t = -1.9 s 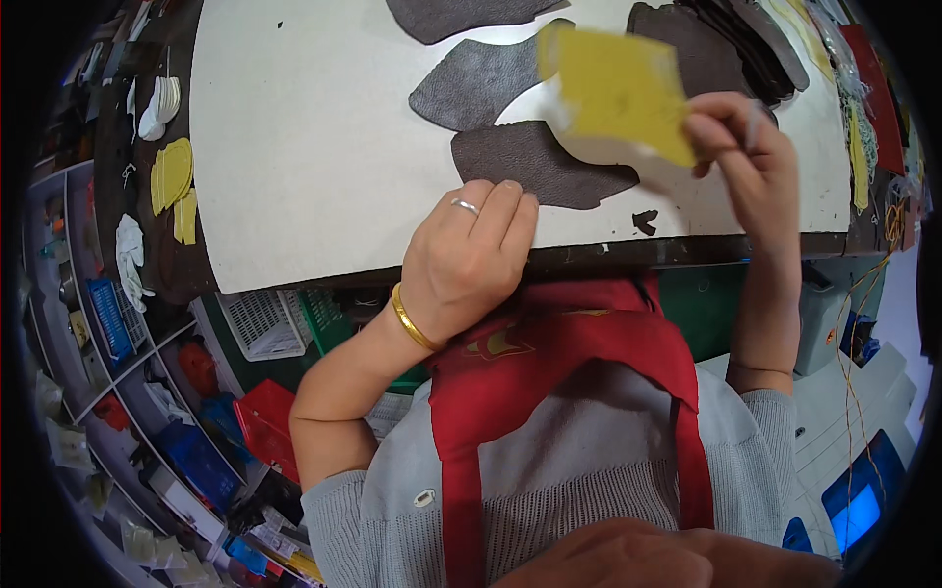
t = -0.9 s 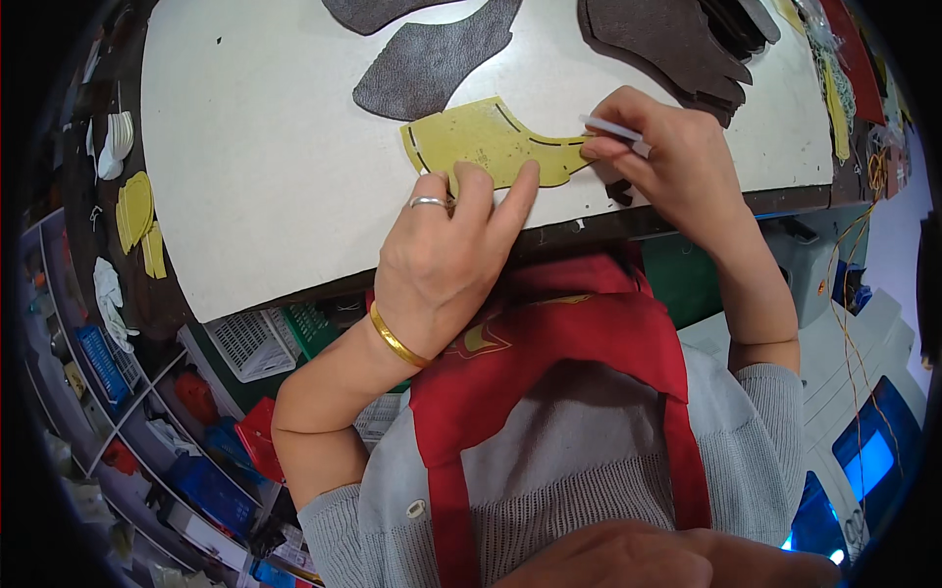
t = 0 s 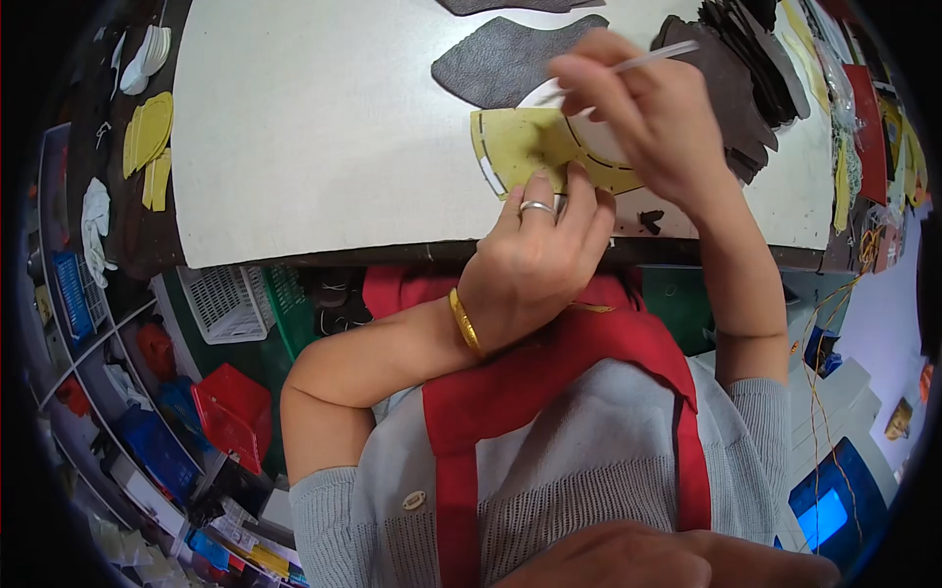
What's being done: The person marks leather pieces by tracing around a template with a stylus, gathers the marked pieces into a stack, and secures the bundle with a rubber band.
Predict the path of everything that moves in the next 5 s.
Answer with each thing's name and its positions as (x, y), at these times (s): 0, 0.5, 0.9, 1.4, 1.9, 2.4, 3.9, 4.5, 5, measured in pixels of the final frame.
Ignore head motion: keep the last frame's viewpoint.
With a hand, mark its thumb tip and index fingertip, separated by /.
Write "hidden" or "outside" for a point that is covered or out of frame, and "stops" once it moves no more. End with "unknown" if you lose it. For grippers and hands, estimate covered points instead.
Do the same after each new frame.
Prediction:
yellow pattern template: (537, 150) (530, 149) (536, 149) (710, 68) (538, 151) (536, 150) (537, 150) (721, 73) (587, 84)
thin white stylus: (626, 66) (665, 154) (612, 142) (802, 147) (627, 160) (651, 161) (713, 142) (791, 133) (714, 118)
dark brown leather piece: (503, 59) (503, 59) (503, 59) (554, 142) (568, 196) hidden hidden (711, 82) (711, 82)
dark brown leather piece: hidden hidden hidden hidden hidden hidden hidden outside (528, 145)
left hand: (578, 229)/(590, 189) (574, 222)/(598, 187) (553, 207)/(586, 177) (515, 185)/(530, 158) (518, 209)/(536, 188) (522, 211)/(576, 174) (575, 211)/(603, 179) (495, 56)/(501, 24) (505, 198)/(524, 173)
right hand: (549, 80)/(547, 74) (621, 145)/(645, 148) (621, 147)/(627, 140) (750, 126)/(741, 115) (610, 165)/(607, 152) (641, 161)/(650, 147) (676, 135)/(681, 143) (751, 120)/(750, 103) (661, 111)/(653, 104)

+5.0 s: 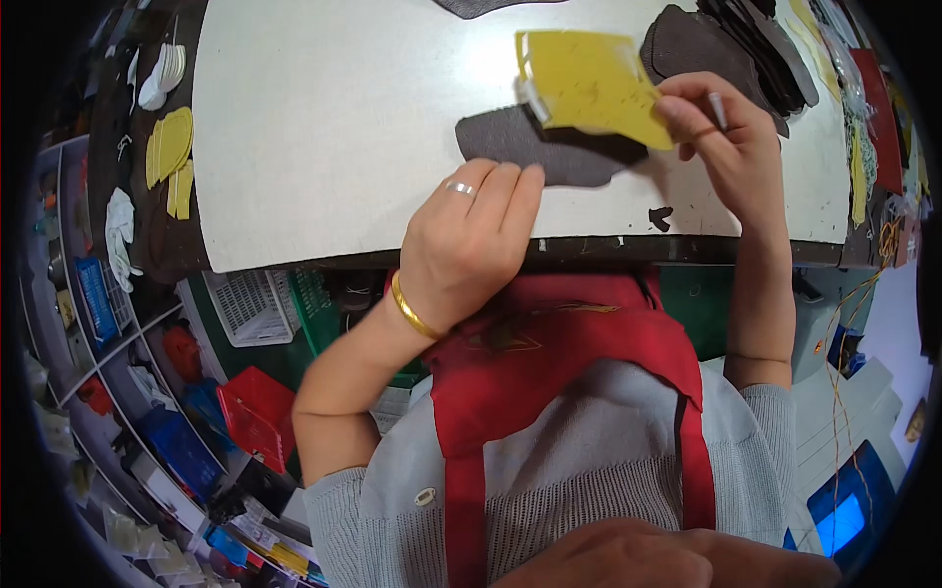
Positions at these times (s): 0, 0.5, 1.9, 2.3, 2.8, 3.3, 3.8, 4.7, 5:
yellow pattern template: (589, 84) (679, 59) (552, 161) (553, 162) (548, 162) (547, 161) (548, 161) (546, 159) (553, 153)
thin white stylus: (717, 110) (787, 149) (665, 187) (683, 136) (617, 85) (699, 175) (713, 162) (728, 162) (591, 160)
dark brown leather piece: (537, 147) (524, 103) (494, 80) stops
left hand: (514, 200)/(531, 175) (498, 154)/(518, 136) (528, 224)/(580, 184) (565, 235)/(589, 193) (583, 233)/(604, 202) (583, 234)/(614, 200) (577, 225)/(623, 198) (572, 224)/(617, 194) (571, 213)/(587, 189)
right hand: (663, 107)/(656, 100) (746, 103)/(731, 88) (649, 183)/(652, 167) (628, 142)/(613, 127) (546, 103)/(552, 93) (643, 168)/(668, 169) (657, 159)/(652, 168) (672, 160)/(680, 165) (615, 179)/(632, 164)

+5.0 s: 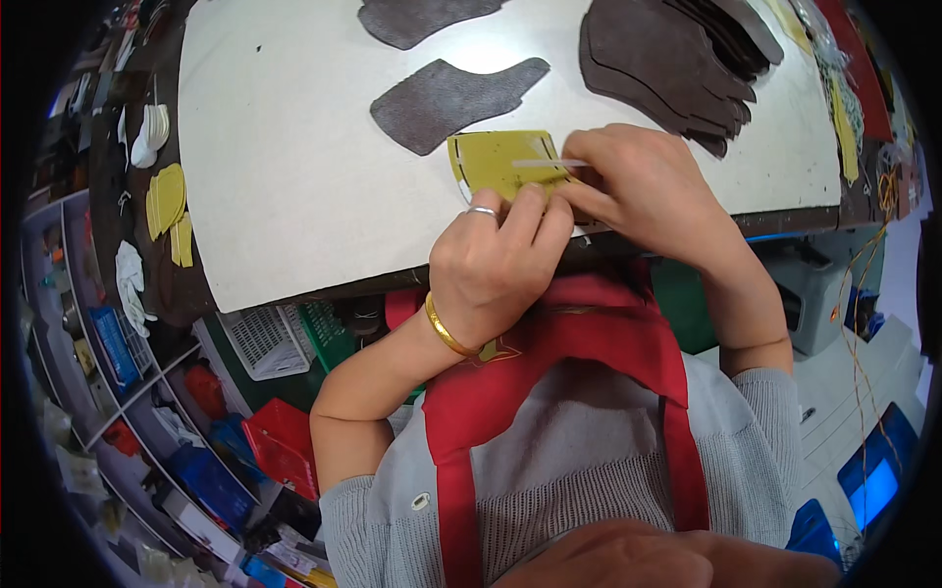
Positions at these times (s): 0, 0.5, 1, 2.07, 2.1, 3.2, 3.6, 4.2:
yellow pattern template: (509, 163) (542, 143) (508, 165) (500, 171) (501, 169) (512, 153) (710, 23) (484, 155)
thin white stylus: (549, 163) (633, 136) (591, 144) (495, 122) (513, 110) (552, 158) (767, 77) (567, 139)
dark brown leather piece: (447, 101) (495, 175) hidden hidden hidden hidden (647, 50) (647, 50)
dark brown leather piece: hidden hidden hidden hidden hidden outside (453, 64) (504, 192)
left hand: (535, 220)/(546, 194) (502, 228)/(512, 209) (494, 231)/(510, 195) (572, 232)/(561, 196) (569, 230)/(565, 196) (542, 200)/(550, 188) (454, 129)/(452, 101) (471, 217)/(478, 193)
right hand: (576, 179)/(593, 160) (604, 138)/(606, 129) (578, 151)/(586, 137) (459, 127)/(460, 109) (470, 120)/(475, 104) (579, 164)/(596, 148) (737, 74)/(727, 64) (541, 142)/(549, 129)

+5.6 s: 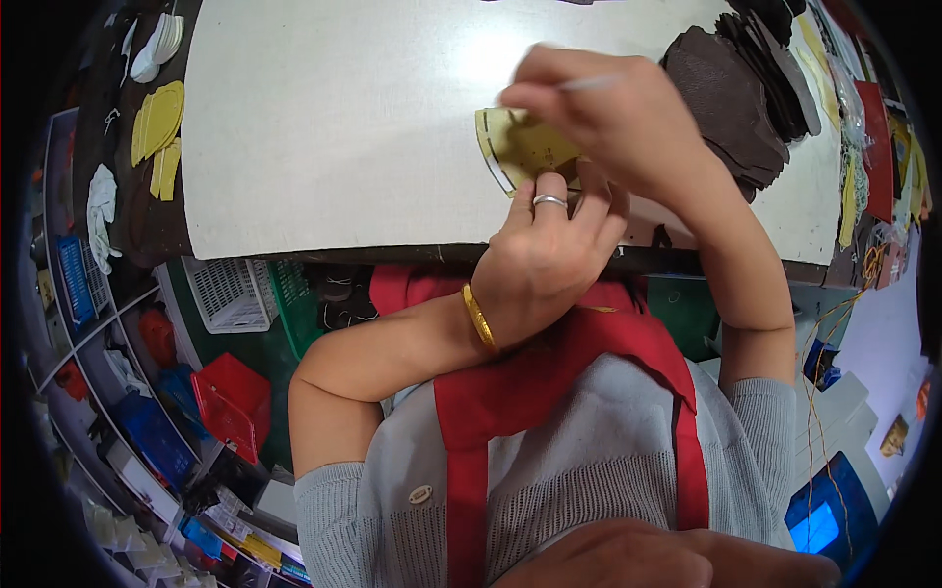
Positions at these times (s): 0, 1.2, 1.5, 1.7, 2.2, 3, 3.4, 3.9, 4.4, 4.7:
yellow pattern template: (530, 147) (572, 116) (756, 79) (609, 116) (527, 162) (531, 159) (511, 182) (532, 160) stops
thin white stylus: (577, 85) (620, 143) (801, 135) (709, 148) (600, 178) (712, 155) (490, 143) (631, 108) (723, 151) (560, 156)
dark brown leather piece: hidden outside (539, 24) (560, 161) (559, 209) hidden hidden hidden hidden hidden
left hand: (585, 226)/(600, 181) (580, 163)/(595, 150) (509, 76)/(515, 50) (507, 205)/(532, 180) (495, 219)/(517, 192) (544, 233)/(576, 195) (578, 251)/(588, 204) (579, 228)/(602, 194) (567, 223)/(603, 189) (551, 217)/(571, 198)
right hand: (525, 90)/(532, 83) (638, 154)/(647, 143) (771, 128)/(766, 120) (681, 141)/(674, 136) (584, 171)/(592, 162) (672, 137)/(669, 129) (474, 156)/(483, 140) (578, 114)/(582, 114) (658, 160)/(673, 165) (585, 181)/(602, 166)

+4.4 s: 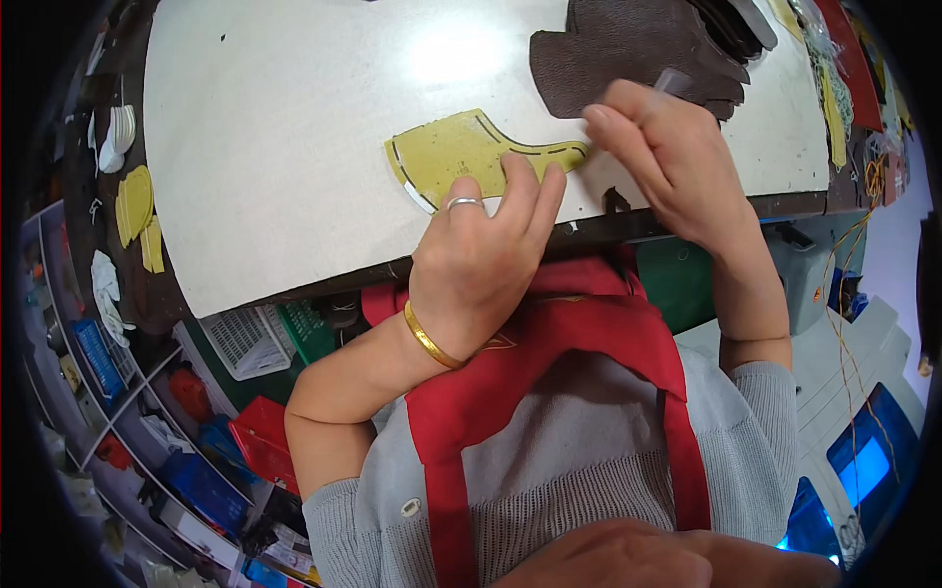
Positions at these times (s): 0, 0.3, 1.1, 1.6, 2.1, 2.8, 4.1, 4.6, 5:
yellow pattern template: (462, 156) (460, 152) (635, 12) (479, 153) (482, 149) (464, 154) (489, 127) (569, 59) (464, 155)
thin white stylus: (655, 91) (490, 147) (746, 64) (562, 152) (596, 148) (436, 116) (557, 128) (707, 98) (562, 144)
dark brown leather piece: hidden outside (482, 144) (506, 200) hidden hidden hidden (609, 42) (609, 42)
dark brown leather piece: hidden hidden hidden hidden hidden hidden hidden (461, 137) (515, 196)
left hand: (512, 212)/(541, 168) (491, 211)/(505, 188) (452, 183)/(471, 158) (461, 215)/(473, 187) (472, 221)/(518, 177) (539, 228)/(529, 194) (523, 182)/(530, 170) (434, 198)/(441, 170) (448, 220)/(452, 196)
right hand: (581, 123)/(605, 122) (521, 165)/(538, 144) (682, 45)/(678, 36) (543, 151)/(549, 136) (580, 161)/(591, 142) (425, 133)/(421, 108) (567, 148)/(586, 130) (654, 85)/(647, 77) (526, 150)/(537, 142)

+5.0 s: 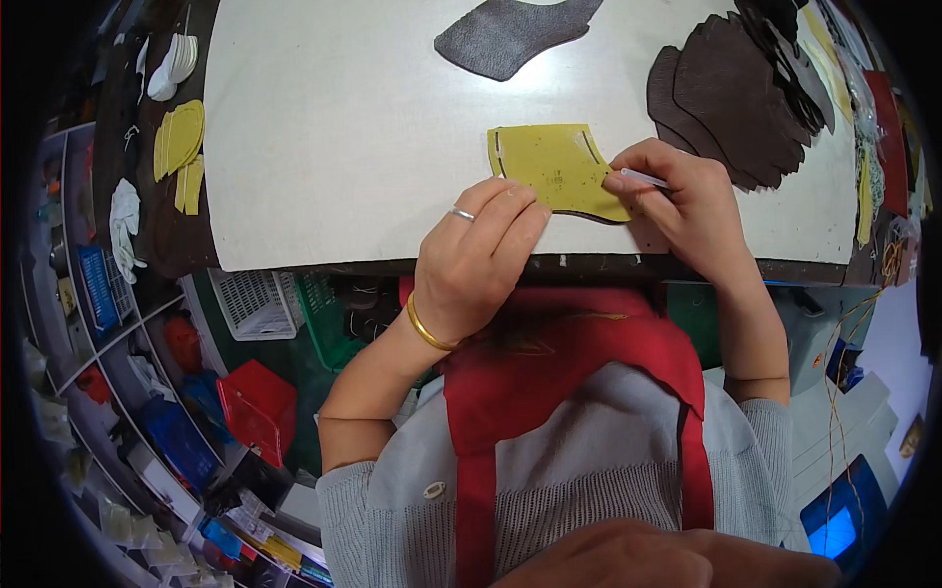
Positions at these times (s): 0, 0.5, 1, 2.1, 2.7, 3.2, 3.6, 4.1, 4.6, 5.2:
yellow pattern template: (553, 168) (553, 164) (556, 164) (551, 163) (549, 165) (555, 160) (724, 86) (548, 162) (546, 160) (500, 155)
thin white stylus: (643, 179) (674, 179) (693, 173) (651, 135) (646, 149) (633, 136) (773, 108) (626, 166) (651, 159) (568, 128)
dark brown leather piece: (586, 216) (605, 215) hidden hidden hidden hidden (709, 100) stops
dark brown leather piece: (508, 34) (508, 34) (508, 34) (508, 34) (508, 34) (508, 34) (508, 36) (575, 209) (592, 212) hidden
left hand: (524, 225)/(538, 203) (531, 226)/(581, 188) (554, 235)/(599, 195) (587, 234)/(613, 199) (582, 230)/(601, 205) (577, 218)/(602, 195) (510, 114)/(512, 77) (519, 220)/(527, 204) (519, 225)/(557, 185) (580, 253)/(590, 213)
right hand: (612, 177)/(619, 171) (653, 189)/(656, 173) (680, 166)/(678, 154) (603, 135)/(610, 135) (598, 146)/(617, 143) (637, 151)/(642, 154) (770, 129)/(766, 120) (608, 163)/(612, 158) (641, 179)/(646, 163) (536, 168)/(525, 153)

